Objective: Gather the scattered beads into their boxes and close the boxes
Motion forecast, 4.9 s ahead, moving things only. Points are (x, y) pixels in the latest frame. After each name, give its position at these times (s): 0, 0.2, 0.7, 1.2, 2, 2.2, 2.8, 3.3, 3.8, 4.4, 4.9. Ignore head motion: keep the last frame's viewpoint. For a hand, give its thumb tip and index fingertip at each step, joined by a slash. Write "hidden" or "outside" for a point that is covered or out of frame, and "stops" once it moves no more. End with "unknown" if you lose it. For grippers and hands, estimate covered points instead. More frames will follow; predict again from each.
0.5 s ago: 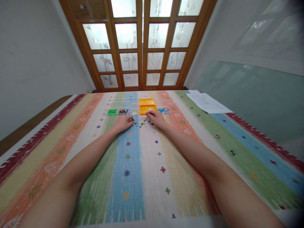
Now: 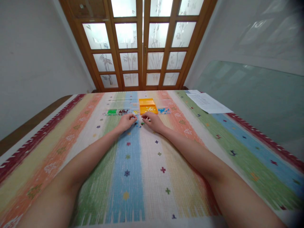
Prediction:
small white bead: hidden hidden (142, 120) (149, 111) hidden hidden hidden hidden hidden hidden hidden
left hand: (137, 119)/(136, 121) (138, 119)/(138, 122) (140, 120)/(139, 123) (136, 118)/(137, 119) (131, 118)/(132, 119) (130, 118)/(131, 119) (126, 116)/(127, 116) (136, 122)/(140, 120) (138, 123)/(142, 123) (130, 114)/(133, 113) (110, 110)/(113, 109)
right hand: (143, 119)/(142, 119) (142, 121)/(141, 122) (142, 121)/(141, 122) (149, 113)/(149, 113) (150, 115)/(149, 116) (146, 119)/(143, 118) (144, 122)/(140, 123) (146, 117)/(143, 117) (146, 117)/(144, 118) (146, 121)/(144, 122) (145, 122)/(143, 122)

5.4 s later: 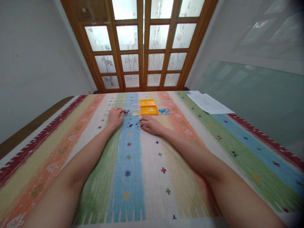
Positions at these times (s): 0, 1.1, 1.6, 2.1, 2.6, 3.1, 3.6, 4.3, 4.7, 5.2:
small blue bead: (140, 122) (162, 110) (162, 109) hidden hidden hidden hidden hidden hidden hidden
small dark bead: hidden hidden hidden hidden hidden hidden hidden (132, 123) (132, 120) (127, 112)
left hand: (123, 113)/(125, 112) (136, 124)/(137, 124) (133, 120)/(134, 119) (121, 111)/(121, 111) (121, 112)/(121, 109) (125, 114)/(126, 113) (131, 125)/(132, 125) (132, 126)/(133, 126) (132, 123)/(132, 123) (127, 115)/(128, 114)
right hand: (142, 128)/(140, 129) (163, 109)/(162, 110) (163, 109)/(162, 110) (159, 111)/(158, 111) (158, 111)/(157, 112) stops

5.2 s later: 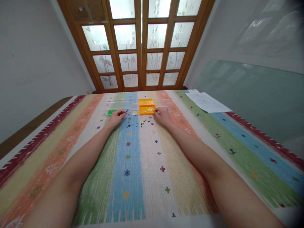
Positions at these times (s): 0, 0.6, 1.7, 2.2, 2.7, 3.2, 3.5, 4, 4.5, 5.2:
small green bead: hidden hidden hidden (138, 123) (134, 118) (125, 112) (117, 108) (112, 108) hidden hidden
left hand: (126, 115)/(127, 114) (125, 115)/(127, 111) (138, 125)/(141, 125) (138, 125)/(139, 126) (134, 119)/(135, 119) (125, 113)/(125, 113) (117, 109)/(118, 108) (112, 107)/(113, 107) (112, 107)/(113, 107) (124, 113)/(126, 113)
right hand: (156, 112)/(154, 113) (155, 113)/(153, 114) (146, 119)/(145, 120) (146, 119)/(145, 120) (143, 122)/(142, 122) (141, 128)/(138, 129) (142, 124)/(140, 125) (148, 117)/(146, 118) (158, 109)/(156, 109) (160, 110)/(158, 108)

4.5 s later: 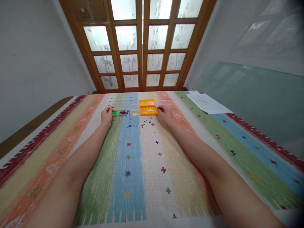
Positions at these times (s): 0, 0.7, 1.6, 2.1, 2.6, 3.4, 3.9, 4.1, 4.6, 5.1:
small blue bead: (137, 126) (137, 126) (137, 126) (137, 126) (138, 125) (136, 126) (136, 125) (136, 125) (143, 113) (162, 110)
small dark bead: hidden hidden hidden (130, 126) (130, 126) (131, 125) (127, 114) (123, 111) (122, 112) hidden
left hand: (112, 107)/(114, 108) (125, 113)/(127, 113) (131, 120)/(134, 121) (129, 119)/(131, 120) (130, 120)/(133, 121) (131, 128)/(131, 128) (127, 115)/(127, 116) (123, 112)/(123, 112) (122, 113)/(122, 114) (129, 117)/(131, 118)
right hand: (159, 110)/(157, 109) (161, 110)/(158, 109) (145, 122)/(142, 122) (140, 129)/(135, 130) (141, 127)/(136, 127) (139, 130)/(134, 128) (139, 130)/(134, 128) (139, 129)/(134, 128) (147, 118)/(142, 115) (163, 109)/(161, 109)

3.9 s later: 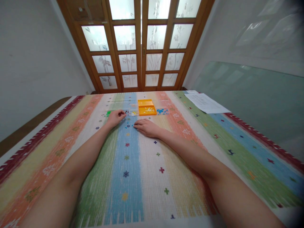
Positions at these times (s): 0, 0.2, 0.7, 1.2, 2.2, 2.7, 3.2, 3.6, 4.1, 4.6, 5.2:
small blue bead: (134, 125) (134, 125) (142, 113) (161, 109) hidden hidden hidden hidden hidden hidden hidden
left hand: (126, 115)/(125, 116) (122, 112)/(121, 112) (120, 113)/(121, 114) (128, 118)/(130, 118) (137, 124)/(137, 124) (129, 117)/(130, 116) (120, 112)/(121, 110) (121, 113)/(123, 112) (122, 115)/(124, 114) stops
right hand: (137, 130)/(132, 128) (137, 130)/(132, 128) (146, 118)/(140, 115) (161, 109)/(160, 109) (146, 119)/(145, 120) (139, 127)/(135, 125) (136, 130)/(131, 129) (139, 126)/(134, 124) (146, 117)/(142, 115) stops

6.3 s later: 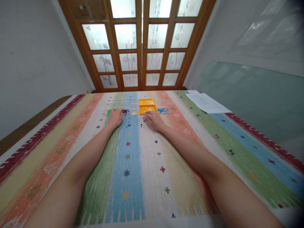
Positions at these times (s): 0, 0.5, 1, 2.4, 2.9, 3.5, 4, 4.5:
left hand: (122, 113)/(124, 111) (124, 113)/(125, 113) (125, 113)/(125, 113) (106, 108)/(110, 108) (113, 108)/(116, 109) (125, 114)/(127, 114) (140, 126)/(143, 126) (135, 120)/(136, 120)
right hand: (146, 117)/(142, 116) (145, 117)/(141, 116) (145, 117)/(141, 116) (155, 108)/(151, 108) (168, 105)/(165, 104) (157, 109)/(154, 110) (150, 114)/(147, 116) (149, 115)/(146, 117)

